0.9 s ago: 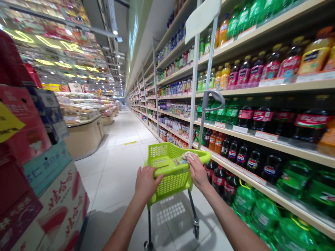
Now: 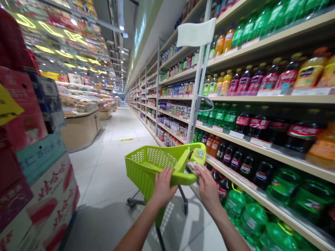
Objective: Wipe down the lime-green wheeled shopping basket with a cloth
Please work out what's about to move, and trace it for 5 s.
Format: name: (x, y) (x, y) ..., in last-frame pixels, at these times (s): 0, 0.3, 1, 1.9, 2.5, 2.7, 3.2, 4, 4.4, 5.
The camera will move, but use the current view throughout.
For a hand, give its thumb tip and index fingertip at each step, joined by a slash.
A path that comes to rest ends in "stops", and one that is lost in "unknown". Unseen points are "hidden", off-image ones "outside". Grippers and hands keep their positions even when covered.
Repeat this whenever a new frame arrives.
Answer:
lime-green wheeled shopping basket: (160, 171) (160, 172) (161, 175) (165, 178) (165, 178) (165, 179) (166, 178) (169, 179) stops
small white cloth: (195, 167) (192, 169) (192, 174) (199, 191) (217, 162) (193, 170) (186, 173) (186, 177) (151, 179) (147, 174)
left hand: (174, 187)/(173, 170) (175, 187)/(173, 169) (169, 188)/(169, 171) (173, 192)/(175, 174) (167, 193)/(167, 175) (168, 194)/(168, 176) (165, 193)/(165, 178) (187, 181)/(192, 173) (149, 186)/(156, 176) (146, 186)/(153, 172)
right hand: (198, 178)/(192, 168) (196, 181)/(188, 171) (195, 186)/(187, 178) (205, 199)/(197, 190) (213, 175)/(207, 165) (194, 181)/(186, 171) (190, 182)/(182, 173) (199, 167)/(199, 169) (197, 170)/(197, 171) (196, 174)/(195, 172)

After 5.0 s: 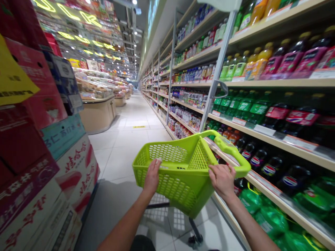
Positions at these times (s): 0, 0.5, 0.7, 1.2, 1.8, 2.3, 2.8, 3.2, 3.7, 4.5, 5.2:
lime-green wheeled shopping basket: (181, 171) (183, 172) (183, 173) (182, 173) (181, 174) (185, 175) (186, 178) stops
small white cloth: (158, 162) (144, 164) (165, 167) (172, 168) (168, 167) (180, 178) (163, 195) (157, 201) (147, 211) (135, 209) (141, 166)
left hand: (156, 173)/(163, 161) (141, 172)/(146, 162) (157, 175)/(165, 166) (167, 176)/(174, 166) (161, 178)/(169, 167) (174, 191)/(183, 179) (162, 199)/(164, 189) (147, 205)/(151, 203) (151, 208)/(150, 201) (140, 205)/(138, 202) (126, 200)/(129, 199)
right hand: (210, 170)/(209, 167) (213, 170)/(212, 169) (214, 170)/(212, 169) (212, 170)/(211, 170) (214, 171)/(213, 171) (220, 173)/(217, 171) (168, 209)/(171, 190) (157, 205)/(157, 194) (152, 212)/(152, 199) (138, 217)/(138, 212) (141, 181)/(136, 177)

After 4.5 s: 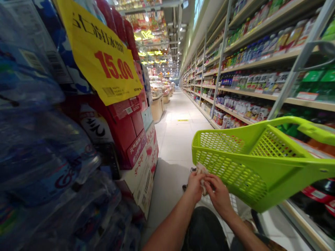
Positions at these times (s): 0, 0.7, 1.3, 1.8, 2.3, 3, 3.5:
lime-green wheeled shopping basket: (249, 164) (249, 164) (256, 166) (257, 164) (257, 164) (255, 164) (253, 163)
small white cloth: (203, 177) (202, 146) (219, 173) (236, 169) (258, 161) (270, 183) (303, 192)
left hand: (207, 175)/(204, 173) (190, 170)/(191, 171) (211, 173)/(211, 165) (216, 175)/(217, 165) (234, 181)/(236, 169) (243, 180)/(247, 168) (249, 179)/(256, 166)
right hand: (207, 183)/(204, 180) (202, 158)/(198, 154) (219, 178)/(214, 174) (238, 179)/(230, 171) (258, 181)/(250, 170) (276, 193)/(264, 181) (311, 202)/(297, 188)

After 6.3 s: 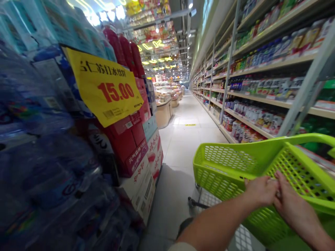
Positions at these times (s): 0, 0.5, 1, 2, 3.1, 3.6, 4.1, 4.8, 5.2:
lime-green wheeled shopping basket: (256, 178) (262, 182) (267, 187) (272, 187) (268, 186) (264, 185) (263, 186) (265, 189) (265, 189)
small white cloth: (274, 185) (258, 187) (241, 183) (205, 167) (206, 167) (216, 170) (221, 172) (216, 182) (221, 173)
left hand: (276, 183)/(274, 181) (259, 192)/(257, 188) (236, 184)/(241, 182) (204, 174)/(209, 169) (205, 175)/(210, 168) (208, 177)/(215, 171) (210, 179)/(218, 172) (219, 188)/(219, 173) (218, 173)/(221, 171)

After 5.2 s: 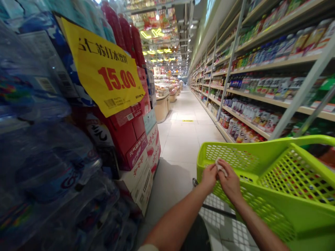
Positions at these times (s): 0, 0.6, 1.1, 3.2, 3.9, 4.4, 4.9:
lime-green wheeled shopping basket: (262, 180) (268, 181) (257, 178) (256, 174) (265, 181) (256, 174) (258, 174)
small white cloth: (220, 167) (215, 168) (251, 174) hidden (329, 204) outside (272, 173)
left hand: (218, 167)/(221, 165) (209, 174)/(213, 165) (226, 184)/(231, 170) (226, 185)/(232, 170) (214, 181)/(215, 167) (208, 175)/(209, 162) (212, 176)/(212, 165)
right hand: (220, 171)/(216, 162) (221, 174)/(215, 168) (252, 184)/(244, 176) unknown

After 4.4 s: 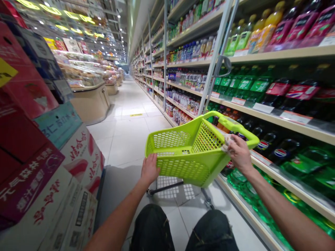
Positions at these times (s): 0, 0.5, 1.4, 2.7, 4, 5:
small white cloth: (227, 142) (198, 146) (202, 146) (185, 167) (174, 160) (200, 171)
left hand: (157, 167)/(156, 154) (160, 167)/(159, 156) (161, 174)/(160, 161) (174, 180)/(176, 166) (173, 168)/(178, 161) (192, 177)/(197, 171)
right hand: (228, 148)/(222, 145) (204, 152)/(197, 147) (206, 150)/(201, 144) (192, 178)/(185, 167) (201, 173)/(202, 161) (208, 175)/(208, 163)

